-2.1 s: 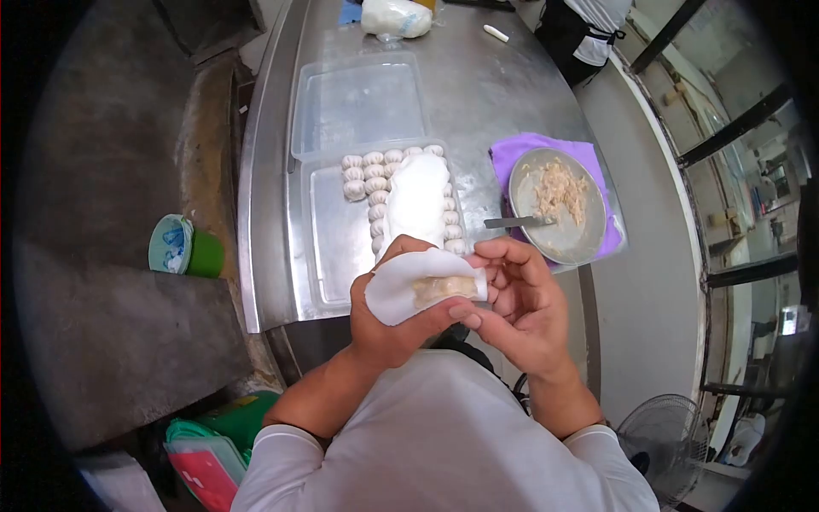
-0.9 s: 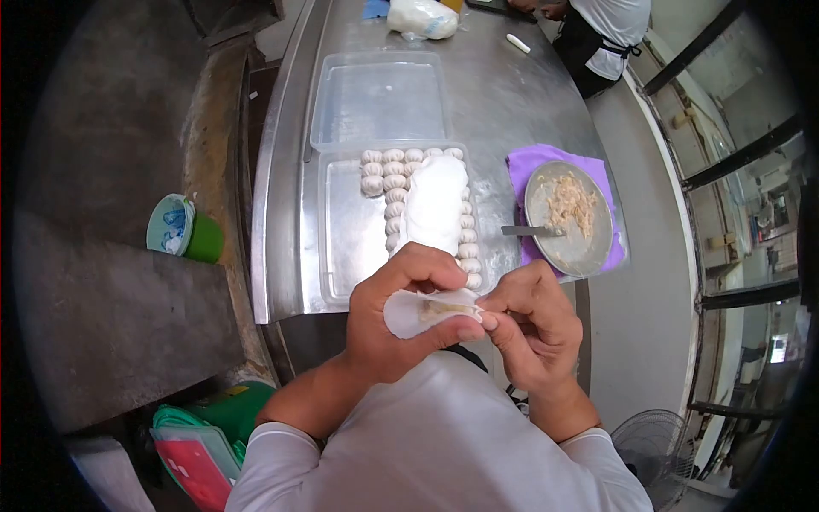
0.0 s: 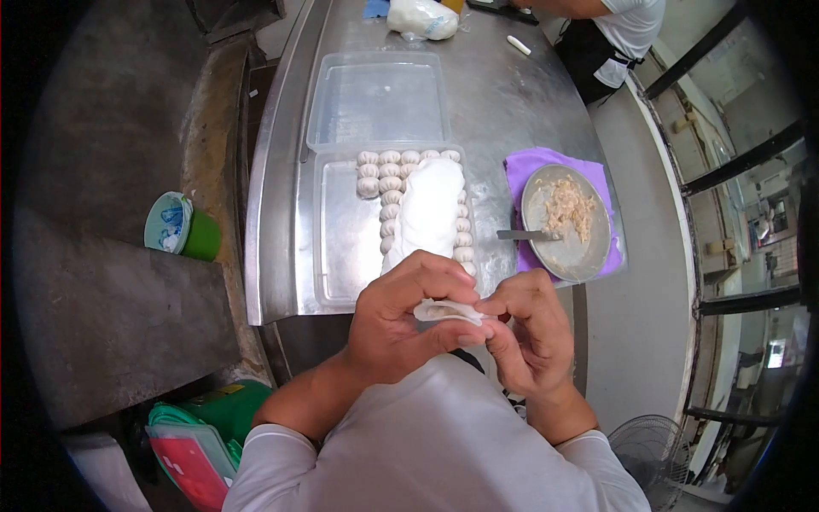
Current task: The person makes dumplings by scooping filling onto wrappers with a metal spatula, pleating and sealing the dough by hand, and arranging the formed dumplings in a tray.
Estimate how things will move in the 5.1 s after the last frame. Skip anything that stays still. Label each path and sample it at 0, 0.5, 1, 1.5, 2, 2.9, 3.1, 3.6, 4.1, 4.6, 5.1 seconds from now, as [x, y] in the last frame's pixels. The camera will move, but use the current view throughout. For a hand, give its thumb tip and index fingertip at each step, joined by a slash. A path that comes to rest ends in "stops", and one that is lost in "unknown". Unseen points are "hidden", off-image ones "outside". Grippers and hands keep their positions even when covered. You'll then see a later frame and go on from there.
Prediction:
white dumpling: [450, 312] [464, 309] [477, 307] [477, 309] [468, 302] [418, 259] [408, 261] [359, 242] [352, 210] [373, 199] [372, 201]
left hand: [478, 339]/[470, 297] [484, 333]/[469, 294] [487, 328]/[474, 297] [479, 316]/[467, 289] [463, 304]/[456, 290] [421, 274]/[423, 238] [414, 271]/[411, 242] [363, 251]/[353, 227] [354, 217]/[348, 198] [374, 207]/[369, 187] [369, 183]/[344, 165]
right hand: [484, 320]/[488, 305] [488, 318]/[492, 304] [491, 323]/[499, 309] [488, 315]/[496, 302] [471, 306]/[477, 289] [435, 247]/[442, 263] [423, 250]/[430, 266] [390, 222]/[390, 237] [380, 193]/[373, 142] [400, 183]/[406, 144] [422, 230]/[431, 218]

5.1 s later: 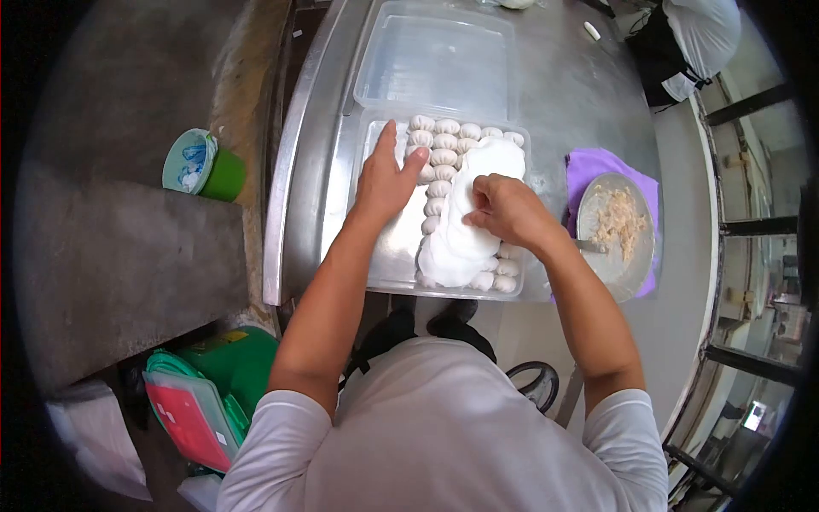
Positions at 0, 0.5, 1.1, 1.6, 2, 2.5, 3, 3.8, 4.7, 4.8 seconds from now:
white dumpling wrapper / dumpling: hidden hidden hidden hidden [480, 175] [486, 168] [568, 185] [621, 326] [621, 317] [624, 316]
metal spatula: [586, 246] [586, 246] [586, 246] [586, 246] [586, 246] [586, 246] [586, 246] [604, 252] [615, 276] [615, 276]
left hand: [422, 153]/[395, 127] [395, 127]/[400, 124] [409, 185]/[411, 184] [409, 192]/[410, 190] [408, 195]/[410, 191] [413, 196]/[413, 193] [526, 178]/[514, 157] [583, 264]/[597, 249] [607, 272]/[610, 269] [606, 276]/[611, 273]
right hand: [474, 220]/[485, 208] [473, 216]/[482, 208] [469, 214]/[478, 208] [479, 210]/[474, 201] [484, 199]/[482, 192] [493, 182]/[499, 170] [590, 173]/[584, 166] [638, 320]/[622, 302] [638, 316]/[627, 303] [643, 314]/[632, 300]

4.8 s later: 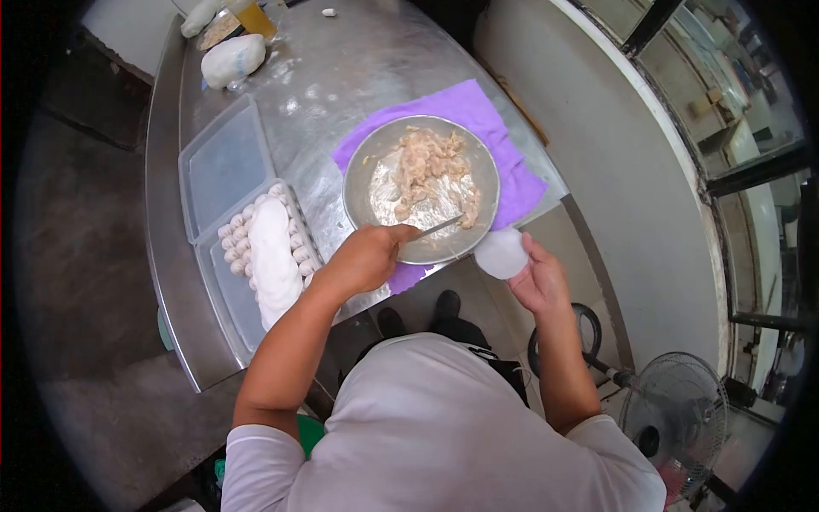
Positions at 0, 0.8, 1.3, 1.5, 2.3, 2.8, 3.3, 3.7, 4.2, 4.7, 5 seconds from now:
white dumpling wrapper / dumpling: [502, 253] [503, 254] [496, 251] [492, 249] [499, 254] [497, 254] [469, 241] [393, 266] [232, 348] [188, 387] [193, 392]
metal spatula: [429, 230] [436, 223] [437, 235] [450, 262] [469, 255] [462, 260] [393, 218] [384, 225] stops
left hand: [399, 245]/[415, 233] [401, 249]/[430, 225] [396, 254]/[415, 239] [406, 287]/[429, 270] [412, 289]/[441, 264] [407, 289]/[440, 266] [387, 239]/[389, 210] [358, 262]/[372, 253] [249, 386]/[244, 320] [202, 412]/[187, 378] [207, 412]/[187, 380]
right hand: [529, 234]/[505, 228] [532, 232]/[507, 230] [522, 228]/[495, 225] [516, 225]/[487, 223] [526, 232]/[499, 228] [523, 230]/[495, 230] [487, 225]/[464, 211] [403, 302]/[399, 245] [246, 391]/[233, 334] [214, 409]/[190, 362] [217, 404]/[203, 393]

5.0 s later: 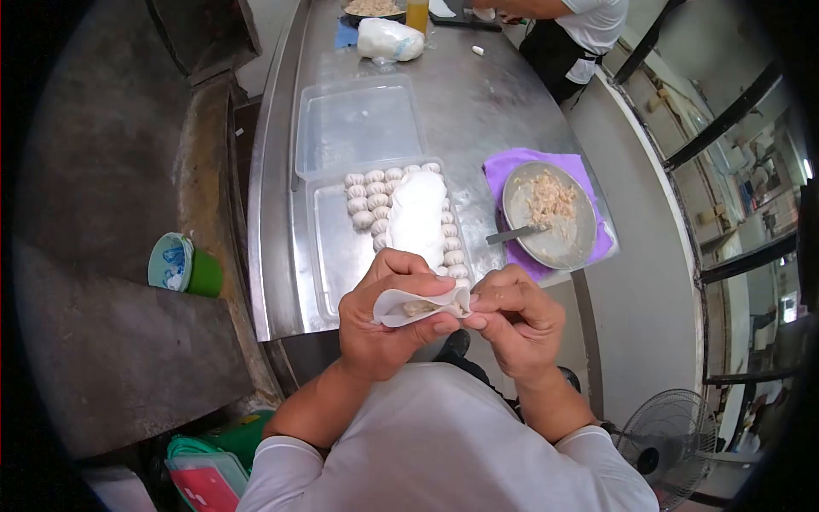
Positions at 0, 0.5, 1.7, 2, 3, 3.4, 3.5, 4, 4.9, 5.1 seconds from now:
white dumpling wrapper / dumpling: [422, 306] [425, 333] [445, 333] [450, 325] [570, 290] [586, 271] [578, 279] [484, 298] [448, 256] [424, 263]
left hand: [458, 329]/[444, 281] [464, 355]/[456, 310] [460, 356]/[456, 314] [461, 354]/[454, 307] [574, 300]/[542, 280] [581, 276]/[558, 267] [574, 280]/[553, 271] [470, 294]/[453, 284] [456, 269]/[450, 235] [427, 273]/[418, 244]
right hand: [466, 322]/[470, 300] [469, 338]/[473, 324] [469, 338]/[467, 323] [468, 334]/[470, 322] [579, 295]/[581, 272] [598, 278]/[594, 264] [589, 284]/[586, 268] [496, 300]/[492, 280] [462, 243]/[467, 258] [439, 246]/[447, 265]

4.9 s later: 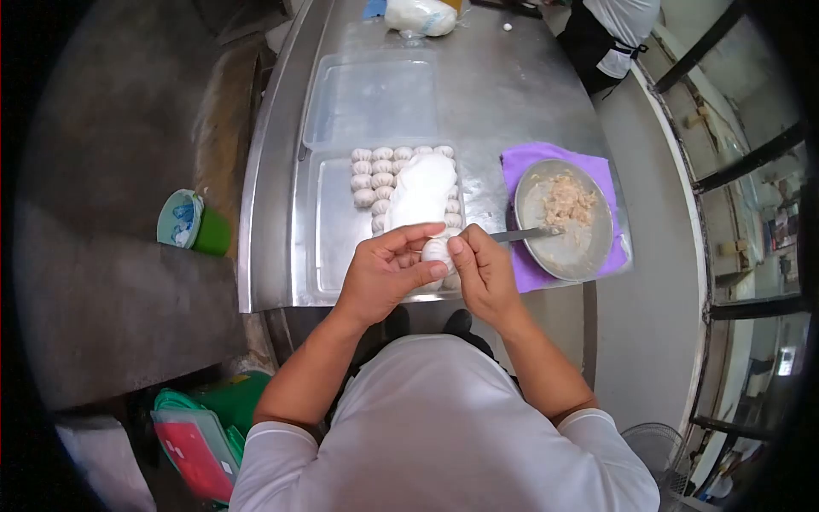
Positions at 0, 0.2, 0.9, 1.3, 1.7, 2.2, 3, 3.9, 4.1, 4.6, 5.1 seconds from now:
white dumpling wrapper / dumpling: [438, 253] [414, 256] [340, 220] [354, 214] [363, 210] stops
round white dumpling wrapper: hidden hidden hidden hidden hidden hidden hidden [402, 215] [408, 214] [442, 182] [483, 204]
left hand: [442, 270]/[443, 231] [414, 268]/[409, 235] [339, 227]/[334, 212] [352, 222]/[348, 204] [363, 221]/[353, 200] [361, 222]/[349, 211] [350, 186]/[345, 174] [335, 179]/[342, 179] [341, 185]/[348, 185] [365, 191]/[367, 186] [490, 212]/[494, 196]
right hand: [453, 243]/[459, 259] [432, 241]/[438, 262] [371, 197]/[371, 191] [360, 191]/[363, 183] [391, 160]/[397, 157] [407, 239]/[413, 229] [407, 231]/[403, 223] [405, 227]/[408, 216] [412, 214]/[416, 204] [454, 159]/[453, 159] [530, 192]/[514, 201]

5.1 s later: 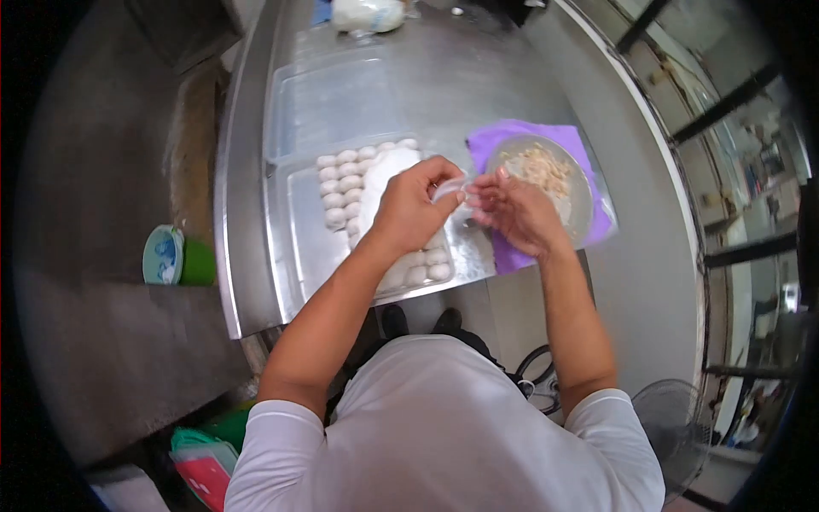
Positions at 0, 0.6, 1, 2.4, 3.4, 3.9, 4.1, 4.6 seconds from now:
round white dumpling wrapper: [452, 191] [583, 274] [584, 263] [585, 253] [596, 256] [596, 252] [593, 252] [562, 238]
metal spatula: [511, 211] [537, 207] [551, 191] [546, 223] [591, 255] [590, 256] [568, 247] [549, 212]
left hand: [460, 197]/[462, 180] [510, 223]/[524, 206] [526, 200]/[536, 196] [523, 237]/[527, 228] [563, 265]/[580, 252] [554, 270]/[571, 257] [548, 261]/[562, 249] [550, 229]/[551, 234]
right hand: [498, 170]/[483, 182] [597, 260]/[582, 253] [603, 255]/[585, 244] [601, 244]/[585, 236] [619, 245]/[598, 236] [621, 244]/[597, 234] [613, 243]/[592, 234] [575, 245]/[561, 223]

